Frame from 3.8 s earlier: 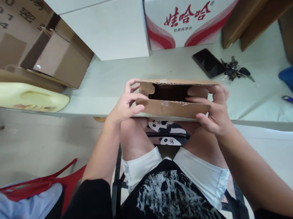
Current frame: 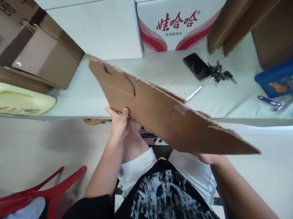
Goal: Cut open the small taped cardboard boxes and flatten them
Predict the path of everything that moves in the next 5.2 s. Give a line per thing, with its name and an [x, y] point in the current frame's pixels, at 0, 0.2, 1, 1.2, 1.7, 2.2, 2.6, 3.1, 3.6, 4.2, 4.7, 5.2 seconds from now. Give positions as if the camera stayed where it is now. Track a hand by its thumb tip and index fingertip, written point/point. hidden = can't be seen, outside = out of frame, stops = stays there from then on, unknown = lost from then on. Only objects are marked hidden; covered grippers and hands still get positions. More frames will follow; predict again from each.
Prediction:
small brown cardboard box: [165, 113] [160, 109] [245, 110] hidden hidden outside outside [262, 16] stops
left hand: [126, 107]/[115, 105] [126, 105]/[115, 105] [167, 92]/[149, 81] [180, 71]/[171, 64] [231, 98]/[232, 92] [225, 94]/[223, 86] [224, 95]/[222, 86] [218, 91]/[220, 89] [144, 98]/[144, 87] [124, 103]/[122, 95] [117, 106]/[118, 100] [61, 84]/[32, 80]

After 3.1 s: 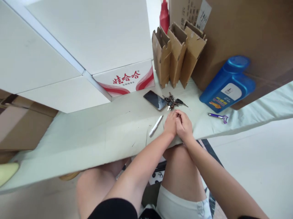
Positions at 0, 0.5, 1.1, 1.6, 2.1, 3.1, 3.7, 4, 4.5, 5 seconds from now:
small brown cardboard box: [21, 127] [21, 127] [21, 127] [21, 127] [27, 127] [51, 132] [128, 125] [132, 122] [133, 116] [131, 117]
left hand: [179, 118]/[182, 114] [115, 141]/[113, 131] [98, 150]/[97, 142] [91, 155]/[92, 149] [31, 149]/outside [37, 165]/outside [91, 164]/[83, 126] [94, 143]/[93, 133] [102, 116]/[101, 114] [94, 120]/[87, 122]
right hand: [176, 119]/[174, 113] [171, 123]/[170, 124] [124, 141]/[124, 136] [94, 149]/[95, 143] [93, 150]/[97, 144] [92, 153]/[94, 148] [131, 133]/[132, 125] [136, 123]/[137, 118] [139, 105]/[140, 101] [134, 109]/[131, 105]

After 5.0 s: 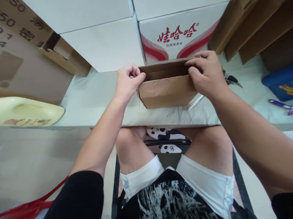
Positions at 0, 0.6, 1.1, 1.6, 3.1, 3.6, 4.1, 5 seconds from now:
small brown cardboard box: [168, 84] [171, 83] [172, 83] [170, 85] [171, 107] [175, 106] [171, 98] [170, 94]
left hand: [141, 74]/[136, 74] [151, 82]/[155, 73] [157, 95]/[149, 97] [151, 88]/[138, 69] unknown

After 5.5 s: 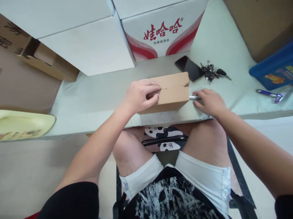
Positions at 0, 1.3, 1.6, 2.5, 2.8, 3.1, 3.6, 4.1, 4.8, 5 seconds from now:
small brown cardboard box: [166, 92] [161, 97] stops
white pen-shaped craft knife: [195, 97] [192, 74] [191, 79] [185, 79] [181, 81] [178, 79] [178, 80] [179, 80] [183, 79] [184, 80]
right hand: [195, 100]/[192, 96] [182, 54]/[177, 77] [170, 75]/[175, 79] [161, 84]/[166, 87] [162, 87]/[162, 88] [160, 88]/[160, 88] [163, 90]/[160, 89] [164, 89]/[162, 90] [165, 89]/[164, 90] [167, 89]/[166, 91]

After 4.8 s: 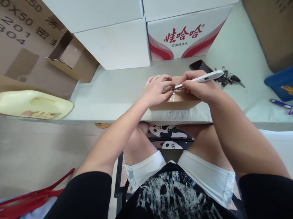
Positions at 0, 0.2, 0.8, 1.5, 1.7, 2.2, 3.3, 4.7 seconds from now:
white pen-shaped craft knife: [200, 79] [200, 80] [200, 82] [195, 84] [195, 85] [198, 83] [214, 81] [229, 102]
left hand: [171, 92]/[175, 88] [171, 92]/[175, 89] [172, 91]/[174, 88] [171, 92]/[175, 88] [170, 92]/[174, 88] [171, 92]/[174, 88] [173, 95]/[173, 82] [167, 105]/[159, 90]
right hand: [181, 87]/[180, 88] [183, 87]/[182, 88] [181, 90]/[180, 88] [178, 90]/[179, 90] [178, 89]/[179, 90] [181, 89]/[182, 90] [193, 81]/[193, 83] [215, 93]/[217, 92]

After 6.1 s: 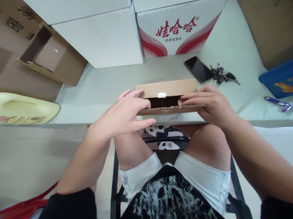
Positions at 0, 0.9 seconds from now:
right hand: [199, 101]/[182, 106] [200, 103]/[174, 102]

